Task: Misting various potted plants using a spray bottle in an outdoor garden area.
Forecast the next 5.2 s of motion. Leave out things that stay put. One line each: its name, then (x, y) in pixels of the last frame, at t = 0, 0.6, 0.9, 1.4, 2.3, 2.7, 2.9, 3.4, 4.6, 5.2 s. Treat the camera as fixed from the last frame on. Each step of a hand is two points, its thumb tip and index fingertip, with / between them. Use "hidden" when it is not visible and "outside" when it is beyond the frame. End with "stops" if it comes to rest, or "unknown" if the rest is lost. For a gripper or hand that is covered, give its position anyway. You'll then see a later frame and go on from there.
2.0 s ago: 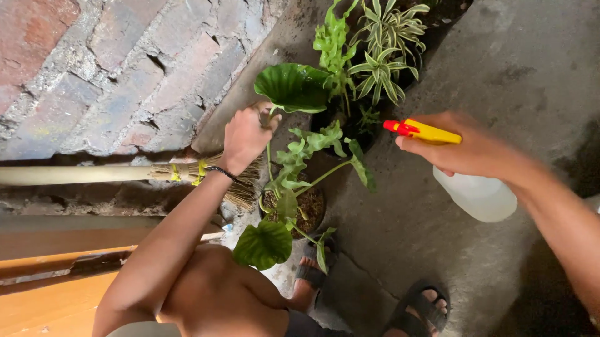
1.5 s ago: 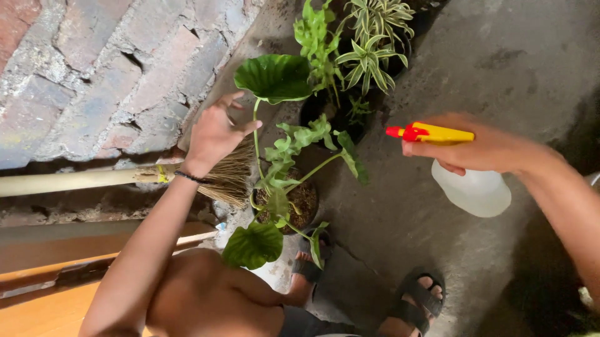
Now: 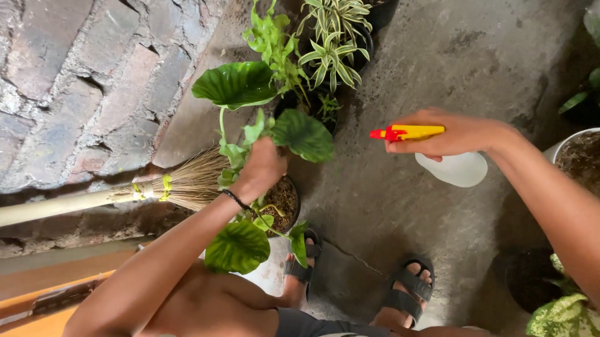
white spray bottle with yellow and red trigger head: (444, 158) (434, 156) (444, 151) (456, 151) (464, 145) (464, 142) (467, 141) (467, 146) (458, 157) (458, 152)
left hand: (287, 156)/(295, 144) (299, 162)/(296, 157) (302, 165)/(291, 149) (251, 203)/(263, 177) (169, 158)/(181, 139) (160, 166)/(175, 149) (159, 167)/(176, 150) (170, 171)/(183, 152) (174, 173)/(187, 155) (178, 169)/(189, 153)
right hand: (388, 152)/(407, 158) (385, 148)/(391, 155) (391, 139)/(401, 150) (398, 145)/(409, 155) (404, 141)/(416, 147) (411, 131)/(423, 139) (413, 131)/(431, 141) (417, 140)/(437, 148) (408, 158)/(422, 167) (406, 149)/(421, 159)

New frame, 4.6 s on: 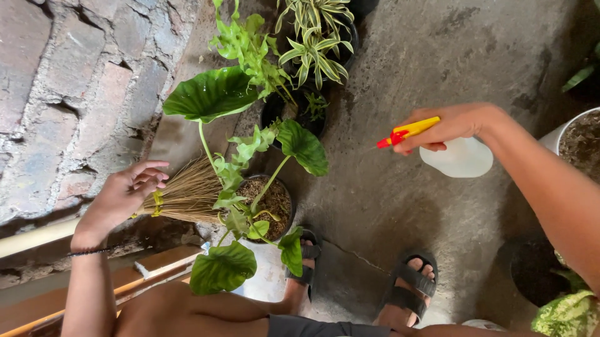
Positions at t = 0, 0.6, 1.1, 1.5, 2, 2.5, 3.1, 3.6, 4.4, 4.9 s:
white spray bottle with yellow and red trigger head: (447, 147) (448, 142) (437, 135) (420, 125) (411, 147) (395, 177) (385, 208) (383, 206) (376, 210) (377, 210)
left hand: (157, 185)/(169, 166) (161, 181)/(172, 164) (161, 178)/(173, 162) (158, 180)/(169, 164) (152, 182)/(165, 167) (158, 180)/(169, 165) (155, 185)/(165, 169) (128, 190)/(149, 176) (298, 198)/(312, 181) (302, 188)/(313, 194)
right hand: (394, 152)/(411, 160) (392, 143)/(410, 151) (381, 131)/(406, 139) (364, 121)/(366, 130) (336, 139)/(363, 147) (318, 159)/(345, 172) (309, 199)/(329, 205) (311, 198)/(331, 207) (306, 207)/(306, 211) (310, 207)/(325, 211)

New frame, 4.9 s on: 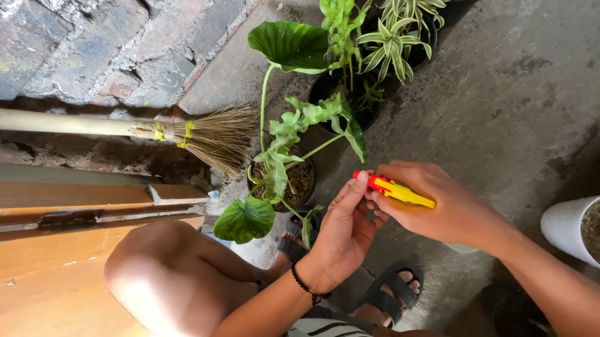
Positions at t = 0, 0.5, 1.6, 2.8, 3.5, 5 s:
white spray bottle with yellow and red trigger head: (442, 220) (443, 216) (430, 216) (424, 216) (419, 214) (411, 211)
left hand: (364, 175)/(371, 184) (366, 176)/(380, 165) (355, 179)/(368, 170) (350, 179)/(364, 173) (348, 177)/(364, 175) (342, 175)/(358, 167)
right hand: (372, 195)/(383, 204) (374, 188)/(375, 199) (365, 192)/(361, 201) (360, 195)/(363, 203) (357, 194)/(362, 206) (352, 190)/(353, 196)

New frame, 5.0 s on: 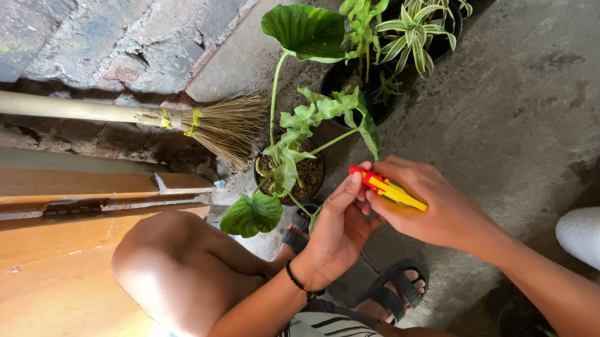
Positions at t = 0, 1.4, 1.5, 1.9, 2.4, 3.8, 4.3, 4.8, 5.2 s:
white spray bottle with yellow and red trigger head: (431, 218) (408, 213) (404, 216) (399, 221) (414, 188) (382, 185) (360, 210) (351, 236) (357, 244)
left hand: (356, 175)/(374, 166) (123, 98)/(132, 94) (120, 55)/(132, 50) (173, 82)/(179, 76) (159, 65)/(167, 62) unknown
right hand: (367, 192)/(368, 198) (343, 206)/(349, 210) (337, 210)/(344, 214) (331, 208)/(335, 211) (339, 191)/(338, 187) (345, 111)/(348, 149) (313, 135)/(324, 168) (286, 162)/(308, 187) (286, 175)/(306, 191)

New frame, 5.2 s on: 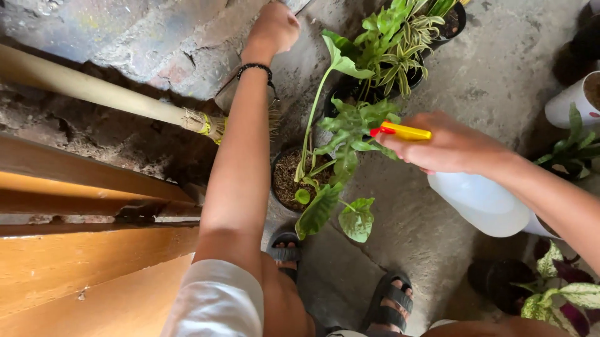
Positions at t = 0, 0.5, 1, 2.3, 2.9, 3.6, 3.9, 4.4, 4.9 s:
white spray bottle with yellow and red trigger head: (464, 187) (449, 212) (453, 231) (434, 232) (421, 235) (422, 235) (424, 221) (423, 211) (418, 217)
left hand: (291, 25)/(297, 38) (276, 63)/(296, 64) (267, 86)/(284, 86) (269, 77)/(281, 82) (269, 78)/(281, 81) (265, 81)/(277, 79) (263, 80)/(276, 78) (267, 87)/(276, 86) (271, 88)/(278, 85)
right hand: (384, 146)/(395, 160) (388, 170)/(399, 188) (391, 195)/(414, 213) (376, 219)/(378, 225) (360, 240)/(360, 241) (372, 230)/(370, 233) (373, 203)/(388, 215) (377, 186)/(394, 197) (371, 201)/(376, 210)

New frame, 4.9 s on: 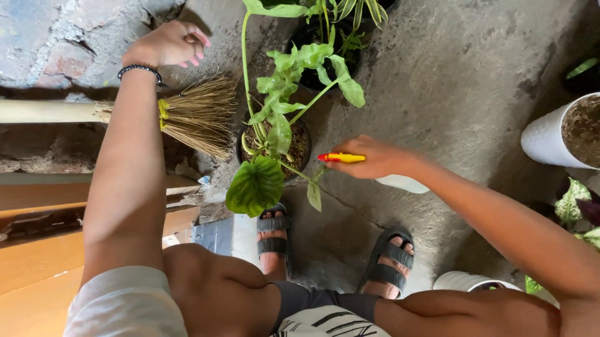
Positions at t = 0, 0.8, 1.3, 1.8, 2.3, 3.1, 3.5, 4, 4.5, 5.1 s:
white spray bottle with yellow and red trigger head: (386, 174) (414, 187) (416, 187) (424, 187) (430, 184) (448, 173) (460, 171) (459, 173) (456, 168) (447, 175)
left hand: (199, 54)/(210, 48) (185, 47)/(200, 44) (166, 18)/(186, 42) (293, 178)/(277, 197) (295, 185)/(296, 179) (267, 162)/(265, 170) (268, 158)/(267, 171) (266, 159)/(261, 173) (264, 159)/(261, 175) (265, 160)/(266, 173)
right hand: (329, 165)/(340, 172) (362, 181)/(376, 186) (371, 178)/(382, 186) (373, 180)/(377, 185) (378, 177)/(378, 180) (396, 157)/(391, 164) (400, 161)/(414, 172) (394, 161)/(407, 172) (390, 151)/(405, 165) (378, 164)/(389, 179)

